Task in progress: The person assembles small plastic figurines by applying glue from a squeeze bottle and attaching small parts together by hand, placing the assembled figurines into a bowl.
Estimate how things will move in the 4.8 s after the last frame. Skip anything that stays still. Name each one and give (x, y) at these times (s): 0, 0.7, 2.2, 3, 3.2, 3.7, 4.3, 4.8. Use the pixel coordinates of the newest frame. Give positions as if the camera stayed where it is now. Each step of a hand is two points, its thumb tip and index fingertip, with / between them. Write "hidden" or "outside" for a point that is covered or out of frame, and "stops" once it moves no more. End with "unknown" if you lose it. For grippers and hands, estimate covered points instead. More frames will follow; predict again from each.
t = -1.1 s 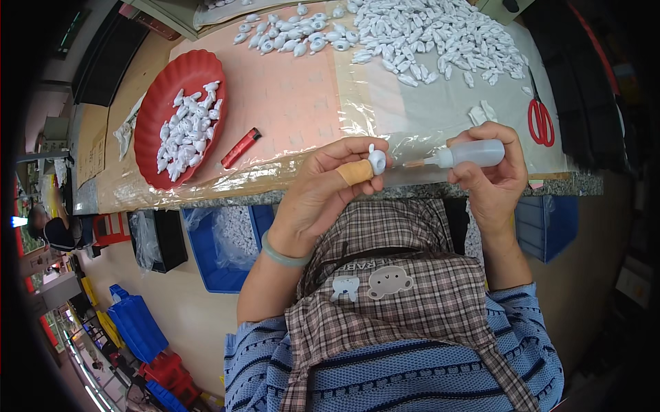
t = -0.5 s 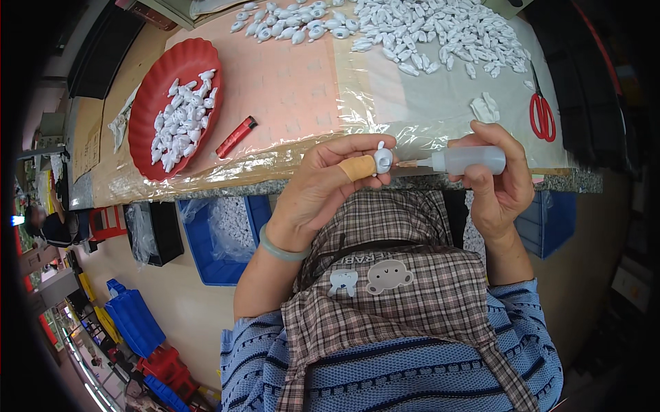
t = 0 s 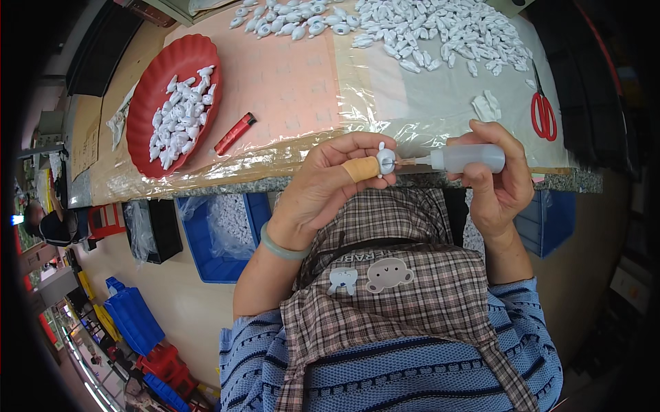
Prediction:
translucent glue squeeze bottle: (469, 159) (468, 168) (449, 63) (442, 119) (435, 135) (428, 135) (434, 158) (437, 174)
white plastic figurine body: (386, 160) (379, 158) (368, 153) (375, 145) (376, 145) (381, 149) (389, 161) (393, 170)
small white plastic limb piece: hidden hidden (432, 64) (402, 130) (394, 143) (396, 150) hidden hidden
left hand: (375, 161)/(390, 143) (372, 161)/(380, 145) (365, 155)/(368, 142) (373, 150)/(374, 133) (375, 153)/(375, 134) (380, 159)/(380, 138) (389, 170)/(389, 148) (393, 184)/(394, 162)
right hand: (467, 168)/(474, 121) (453, 181)/(479, 139) (446, 67)/(443, 55) (413, 126)/(404, 123) (406, 140)/(400, 137) (402, 141)/(400, 142) (400, 161)/(403, 156) (402, 170)/(406, 169)

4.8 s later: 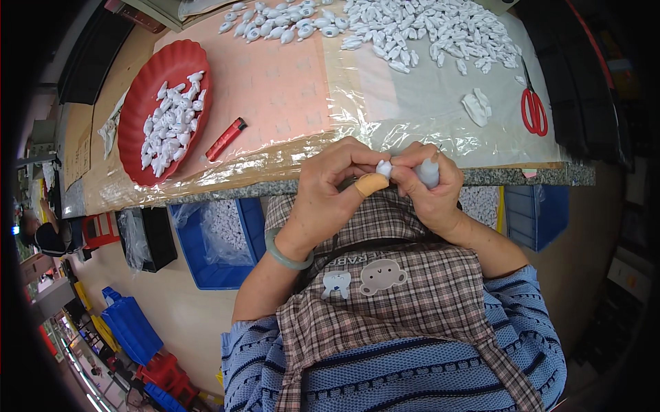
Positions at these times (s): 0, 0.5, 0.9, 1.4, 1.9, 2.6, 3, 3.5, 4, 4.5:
translucent glue squeeze bottle: (428, 171) (414, 147) (429, 153) (447, 136) (437, 137) (434, 136) (438, 141) (459, 142) (450, 150) (450, 151)
white plastic figurine body: (384, 169) (361, 149) (381, 157) hidden hidden hidden hidden hidden hidden hidden
white plastic figurine body: hidden hidden hidden hidden hidden (302, 56) (347, 133) (360, 150) (362, 151) (367, 156)
left hand: (384, 183)/(385, 161) (364, 161)/(364, 139) (383, 168)/(379, 152) (186, 118)/(170, 105) (286, 52)/(282, 39) (295, 61)/(305, 51) (327, 132)/(351, 116) (346, 150)/(367, 135) (350, 151)/(367, 134) (351, 155)/(368, 141)
right hand: (393, 169)/(397, 167) (385, 148)/(380, 143) (400, 148)/(405, 146) (421, 131)/(419, 126) (409, 133)/(409, 128) (410, 136)/(410, 120) (423, 149)/(424, 123) (444, 154)/(461, 102) (449, 160)/(457, 104) (443, 162)/(454, 109)

